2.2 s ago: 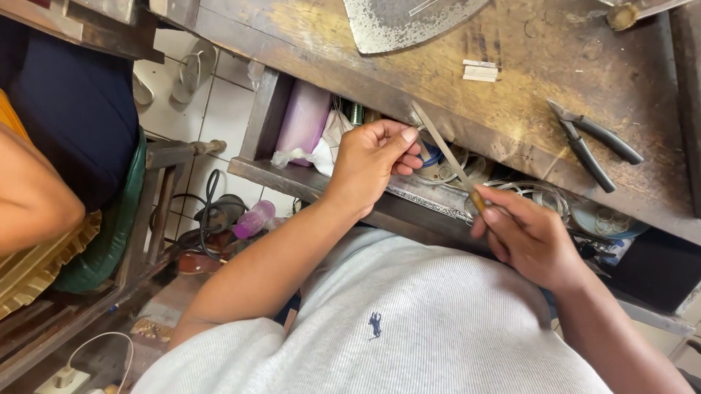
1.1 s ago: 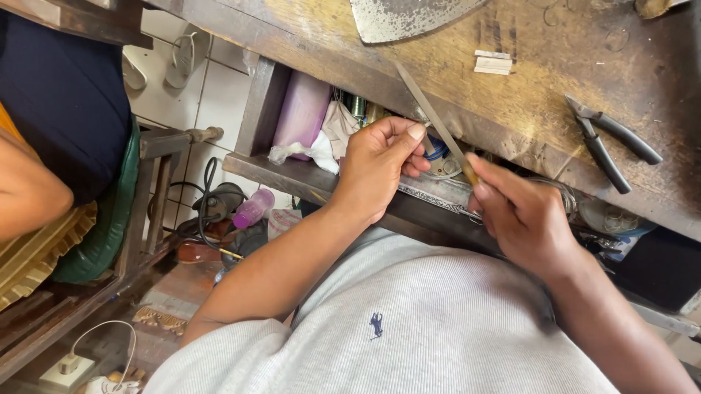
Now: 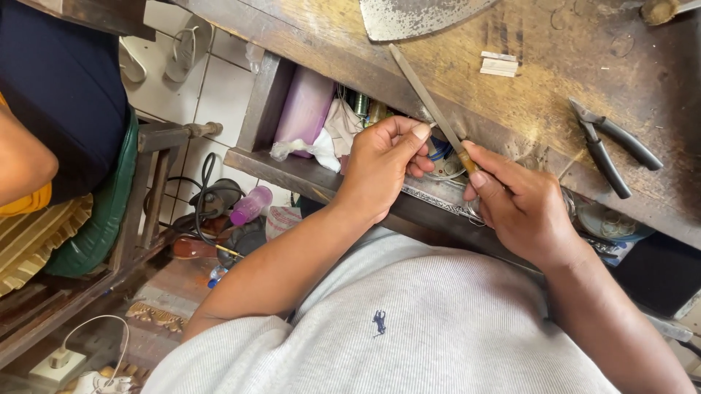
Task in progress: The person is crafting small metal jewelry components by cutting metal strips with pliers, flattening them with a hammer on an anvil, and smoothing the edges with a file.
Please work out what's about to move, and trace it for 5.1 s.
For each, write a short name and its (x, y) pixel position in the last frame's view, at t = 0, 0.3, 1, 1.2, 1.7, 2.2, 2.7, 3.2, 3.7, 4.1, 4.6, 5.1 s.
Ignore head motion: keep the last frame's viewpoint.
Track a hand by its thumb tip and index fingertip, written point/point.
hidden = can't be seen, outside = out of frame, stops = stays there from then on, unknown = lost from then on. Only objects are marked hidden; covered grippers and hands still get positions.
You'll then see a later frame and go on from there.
flat metal file with wooden handle: (437, 114) (464, 159) (591, 161) (569, 177) (616, 191) (577, 155) (508, 165) (431, 143) (441, 126) (455, 149) (462, 157) (458, 155)
small silver metal strip: (432, 126) (433, 126) (532, 245) (537, 256) (545, 247) (514, 214) (431, 127) (421, 130) (428, 124) stops
left hand: (427, 128)/(428, 137) (428, 129)/(428, 140) (522, 246)/(532, 246) (535, 269)/(545, 266) (535, 271)/(548, 261) (506, 218)/(511, 208) (426, 135)/(427, 140) (420, 136)/(423, 138) (422, 127)/(422, 136) stops
right hand: (476, 178)/(466, 149) (504, 221)/(496, 191) (536, 254)/(603, 191) (532, 260)/(594, 222) (543, 254)/(615, 200) (538, 238)/(583, 186) (525, 234)/(528, 194) (473, 199)/(461, 168) (480, 188)/(468, 161) (496, 211)/(483, 179) (503, 220)/(491, 190) (499, 218)/(490, 187)

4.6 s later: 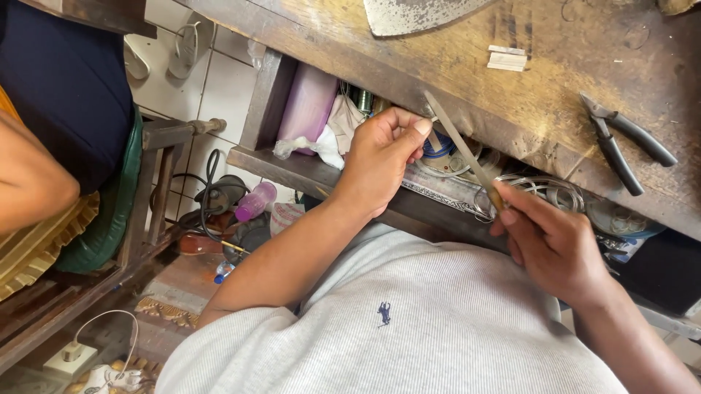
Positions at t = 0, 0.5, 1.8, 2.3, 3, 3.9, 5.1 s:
flat metal file with wooden handle: (468, 154) (464, 152) outside outside outside (667, 218) outside
small silver metal strip: (434, 119) (433, 120) outside (582, 34) (522, 61) (509, 49) (509, 49)
left hand: (428, 123)/(426, 133) (429, 125)/(427, 134) outside (607, 1)/outside (525, 47)/(504, 55) outside outside
right hand: (510, 218)/(498, 187) (506, 216)/(497, 184) outside outside outside (691, 202)/(640, 209) outside

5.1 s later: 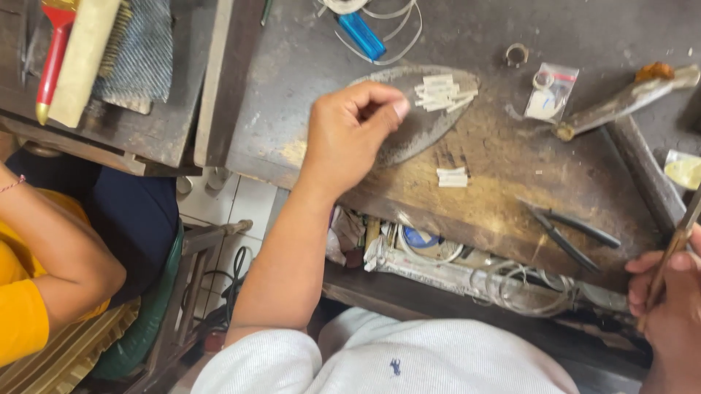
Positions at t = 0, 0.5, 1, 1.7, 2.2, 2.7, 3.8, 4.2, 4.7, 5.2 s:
flat metal file with wooden handle: (681, 232) (695, 216) outside outside outside (508, 202) (476, 249) (433, 241) (461, 249) (438, 243)
small silver metal strip: (391, 110) (391, 110) (403, 109) (456, 167) (512, 229) (498, 295) (417, 226) (412, 224) stops
left hand: (403, 108)/(408, 105) (379, 100)/(372, 86) (415, 136)/(396, 128) (426, 151)/(420, 160) (513, 240)/(514, 242) (495, 307)/(498, 298) (412, 233)/(417, 238) (407, 229)/(417, 240) (404, 231)/(409, 232) (404, 227)/(407, 236)
right hand: (680, 256)/(685, 227) (685, 258)/(695, 224) (680, 255)/(689, 222) (682, 262)/(697, 227) (692, 263)/(698, 229) (513, 297)/(533, 253) (518, 306)/(502, 274) (476, 292)/(460, 263) (505, 305)/(490, 274) (482, 295)/(472, 267)

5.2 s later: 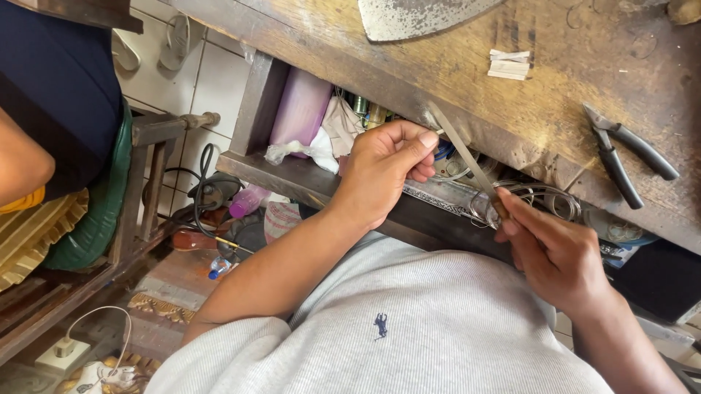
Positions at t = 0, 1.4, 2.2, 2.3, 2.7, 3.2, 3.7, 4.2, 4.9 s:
flat metal file with wooden handle: (469, 161) (445, 124) (466, 158) (453, 136) (469, 162) (468, 165) (672, 73) outside outside
small silver metal strip: (438, 132) (440, 134) (441, 134) (440, 134) (441, 135) (440, 136) (490, 157) outside (689, 130)
left hand: (433, 136)/(433, 147) (435, 138)/(434, 149) (436, 139)/(436, 148) (435, 138)/(433, 149) (436, 138)/(433, 151) (435, 138)/(432, 150) (480, 166)/(482, 166) outside (670, 147)/(697, 129)
right hand: (511, 227)/(507, 194) (488, 194)/(482, 158) (505, 228)/(502, 194) (492, 204)/(492, 168) (506, 231)/(508, 197) (508, 235)/(510, 202) (661, 184)/(684, 122) outside (700, 132)/outside

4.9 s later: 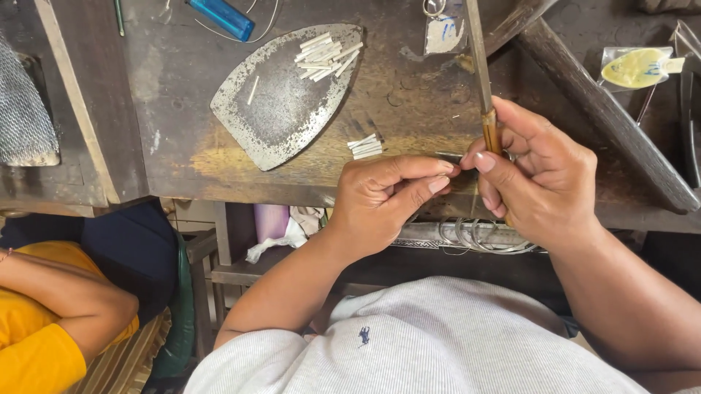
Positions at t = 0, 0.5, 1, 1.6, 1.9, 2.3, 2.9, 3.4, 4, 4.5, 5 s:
flat metal file with wooden handle: (483, 79) (470, 82) (458, 121) (388, 226) (352, 211) (330, 203) (320, 209) (365, 197) (405, 199) (392, 225) (375, 222)
small silver metal strip: (456, 166) (451, 165) (336, 216) (337, 206) (338, 204) (336, 205) (352, 231) (384, 267) (336, 213) stops
left hand: (443, 185)/(445, 171) (436, 183)/(439, 167) (333, 227)/(340, 215) (335, 213)/(339, 217) (334, 210)/(340, 212) (332, 211)/(338, 213) (346, 237)/(349, 241) (381, 272)/(381, 257) (332, 221)/(337, 214) (328, 215)/(335, 218) (331, 211)/(337, 217)
right hand: (482, 157)/(495, 98) (475, 163)/(489, 108) (463, 164)/(461, 127) (432, 271)/(413, 244) (400, 253)/(382, 232) (377, 244)/(358, 223) (373, 249)/(356, 227) (399, 268)/(395, 224) (439, 264)/(435, 227) (438, 268)/(419, 244) (425, 270)/(407, 243)

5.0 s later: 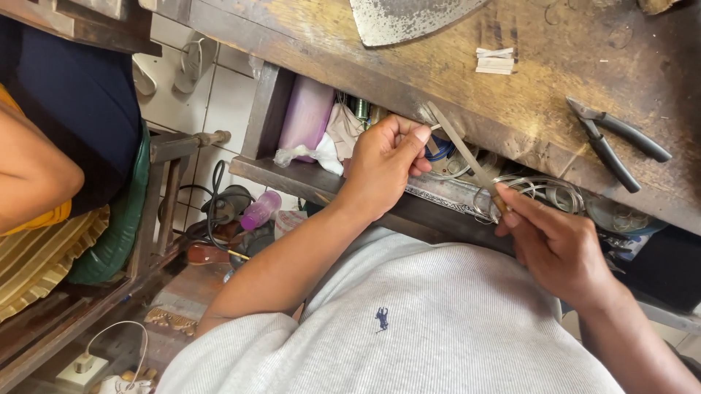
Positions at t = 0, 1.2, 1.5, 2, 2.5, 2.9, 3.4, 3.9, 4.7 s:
flat metal file with wooden handle: (469, 158) (455, 141) (459, 147) (458, 145) (468, 131) (440, 118) (445, 125) (588, 194) (601, 225)
small silver metal strip: (434, 128) (433, 127) (434, 127) (434, 127) (434, 127) (433, 128) (434, 130) (504, 159) (517, 264)
left hand: (427, 130)/(427, 140) (426, 131)/(427, 141) (426, 130)/(427, 141) (426, 130)/(427, 141) (426, 131)/(425, 141) (428, 130)/(428, 140) (424, 134)/(427, 141) (500, 179)/(498, 166) (507, 283)/(518, 255)
right hand: (514, 221)/(503, 188) (493, 203)/(486, 171) (503, 209)/(498, 176) (502, 207)/(496, 174) (513, 202)/(511, 165) (482, 181)/(477, 148) (495, 178)/(480, 155) (591, 255)/(600, 221) (589, 271)/(604, 242)

